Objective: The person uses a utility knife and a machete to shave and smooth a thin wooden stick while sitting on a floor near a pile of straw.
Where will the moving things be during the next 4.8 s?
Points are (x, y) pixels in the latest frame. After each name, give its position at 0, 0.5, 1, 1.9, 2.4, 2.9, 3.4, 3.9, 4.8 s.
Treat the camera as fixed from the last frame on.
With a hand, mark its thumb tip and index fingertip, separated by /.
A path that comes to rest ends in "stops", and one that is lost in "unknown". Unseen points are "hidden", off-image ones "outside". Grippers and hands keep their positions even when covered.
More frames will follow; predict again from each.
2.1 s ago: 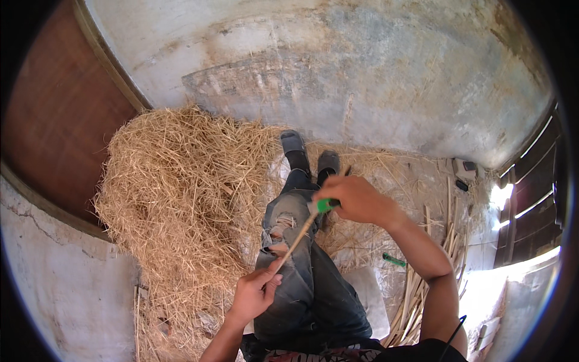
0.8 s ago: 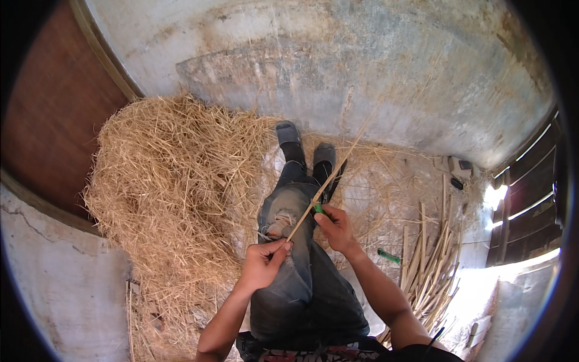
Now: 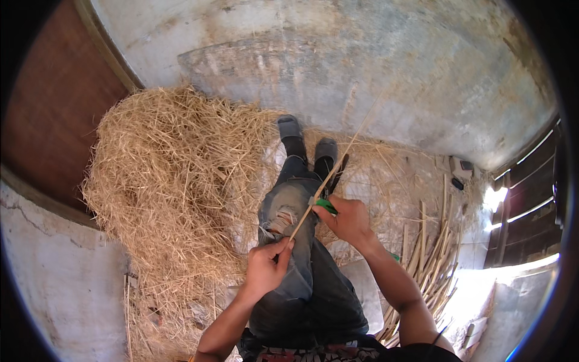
thin wooden stick: (335, 169) (332, 163) (336, 188) (328, 183) (330, 183) (334, 183) (337, 191) (338, 189) (347, 241)
green utility knife: (327, 206) (324, 202) (348, 192) (331, 202) (340, 219) (352, 184) (368, 164) (419, 145) (479, 127)
left hand: (291, 243)/(289, 237) (289, 243)/(291, 237) (271, 273)/(273, 263) (274, 270)/(275, 262) (276, 265)/(276, 260) (275, 266)/(276, 259) (276, 266)/(277, 260) (271, 269)/(273, 261) (206, 312)/(209, 304)
right hand: (312, 217)/(325, 218) (319, 207)/(328, 214) (341, 195)/(344, 205) (321, 209)/(335, 212) (327, 220)/(333, 217) (346, 182)/(343, 171) (347, 170)/(351, 174) (430, 124)/(423, 126) (486, 116)/(486, 113)

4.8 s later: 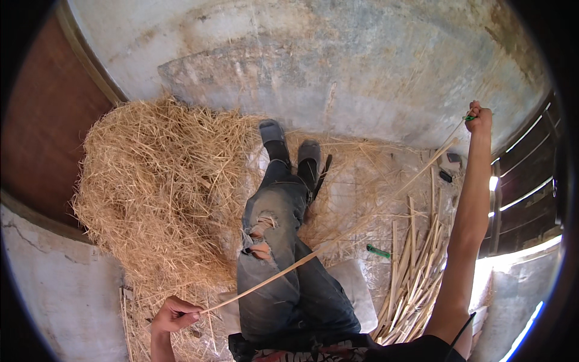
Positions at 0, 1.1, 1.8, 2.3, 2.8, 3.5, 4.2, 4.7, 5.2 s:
thin wooden stick: (330, 246) (294, 180) (295, 176) (295, 215) (294, 202) (288, 177) (292, 185) (293, 190) (290, 196)
green utility knife: (470, 118) (311, 175) (307, 182) (374, 117) (332, 196) (307, 187) (320, 176) (330, 166) (328, 160)
left hand: (197, 318)/(201, 311) (239, 298)/(238, 289) (255, 280)/(254, 269) (240, 305)/(240, 296) (248, 296)/(251, 288) (241, 275)/(245, 266) (248, 280)/(254, 271) (245, 284)/(252, 279) (247, 286)/(251, 278)
right hand: (477, 105)/(477, 103) (292, 178)/(288, 179) (305, 186)/(311, 183) (365, 119)/(372, 132) (326, 200)/(339, 201) (304, 188)/(312, 192) (313, 179)/(327, 180) (315, 172)/(329, 175) (316, 162)/(330, 166)

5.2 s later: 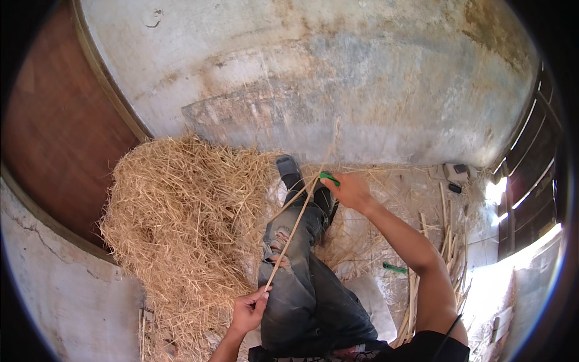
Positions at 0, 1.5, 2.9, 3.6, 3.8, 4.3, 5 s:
thin wooden stick: (301, 214) (294, 216) (294, 204) (298, 206) (297, 207) (300, 204) (302, 202)
green utility knife: (329, 178) (341, 189) (355, 261) (355, 261) (355, 261) (355, 261) (381, 239)
left hand: (266, 295)/(270, 288) (253, 309)/(258, 303) (272, 286)/(268, 275) stops
right hand: (321, 183)/(333, 187) (340, 191)/(349, 197) (393, 284)/(403, 275) (382, 308)/(393, 303) (377, 311)/(385, 308) (369, 280)/(376, 274) (373, 251)/(375, 249)

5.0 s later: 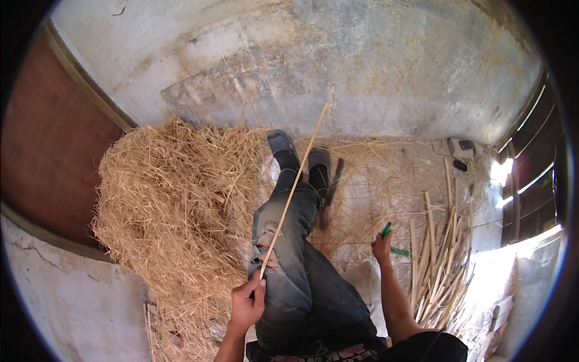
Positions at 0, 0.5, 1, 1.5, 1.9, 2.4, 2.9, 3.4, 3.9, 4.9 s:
thin wooden stick: (294, 187) (295, 188) (295, 192) (300, 194) (285, 197) (292, 203) (301, 210) (300, 211) (309, 224) (290, 228)
green utility knife: (385, 231) (314, 230) (265, 219) (283, 178) (270, 194) (373, 102) (343, 147) (303, 192) (402, 119) (279, 231)
left hand: (264, 282)/(261, 271) (263, 286)/(260, 275) (263, 285)/(261, 274) (266, 284)/(264, 275) (262, 285)/(264, 277) (260, 301)/(265, 296) (262, 301)/(267, 294) (260, 300)/(265, 294) (254, 311)/(260, 305) (252, 313)/(261, 309)
right hand: (377, 233)/(379, 230) (343, 180)/(326, 194) (310, 192)/(321, 184) (318, 166)/(331, 161) (305, 182)/(322, 177) (373, 106)/(381, 120) (347, 148)/(358, 154) (321, 187)/(338, 185) (395, 121)/(394, 118) (306, 214)/(325, 216)

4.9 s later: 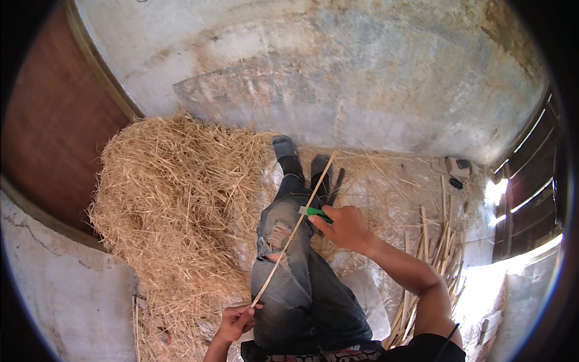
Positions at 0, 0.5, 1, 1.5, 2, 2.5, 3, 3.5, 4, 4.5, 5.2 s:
thin wooden stick: (295, 229) (301, 230) (300, 236) (296, 243) (303, 217) (301, 217) (300, 229) (298, 241) (292, 250) (293, 244) (294, 245)
green utility knife: (318, 214) (350, 191) (352, 173) (421, 133) (326, 220) (311, 226) (334, 205) (349, 178) (405, 133) (354, 183) (362, 176)
left hand: (252, 310)/(261, 306) (252, 312)/(254, 303) (253, 311)/(252, 302) (245, 318)/(245, 311) (262, 300)/(263, 292) (261, 301)/(266, 295) (255, 309)/(263, 306) (252, 315)/(260, 312) (241, 325)/(249, 323) stops
right hand: (314, 215)/(330, 219) (343, 193)/(355, 201) (347, 173)/(356, 179) (410, 133)/(411, 149) (323, 224)/(333, 225) (311, 222)/(325, 222) (330, 208)/(339, 211) (343, 180)/(353, 186) (397, 131)/(400, 145) (337, 190)/(345, 177) (357, 178)/(362, 182)

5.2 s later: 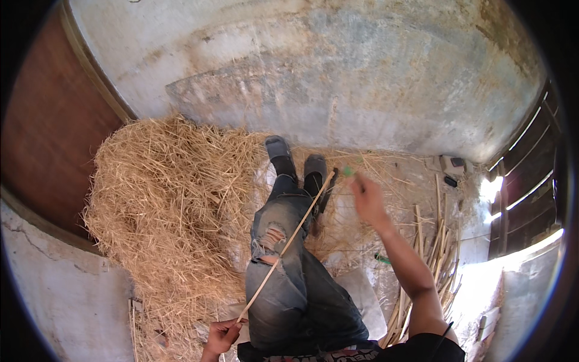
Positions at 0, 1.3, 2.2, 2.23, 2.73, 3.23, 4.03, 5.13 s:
thin wooden stick: (286, 247) (284, 236) (285, 240) (285, 242) (285, 242) (281, 231) (285, 222) (300, 220)
green utility knife: (353, 176) (323, 190) (309, 224) (317, 203) (380, 171) (359, 243) stops
machete: (326, 196) (326, 196) (326, 196) (326, 196) (326, 196) (320, 187) (355, 195) (325, 182)
left hand: (238, 326)/(245, 323) (248, 298)/(255, 292) (259, 297)/(259, 290) (260, 297)/(260, 290) (258, 299)/(260, 294) (255, 289)/(258, 291) (263, 282)/(266, 285) (271, 274)/(271, 270)
right hand: (348, 179)/(353, 182) (305, 200)/(305, 203) (311, 222)/(326, 220) (314, 217)/(328, 216) (374, 171)/(379, 185) (307, 229)/(320, 217) (362, 243)/(360, 233) (340, 205)/(354, 206)

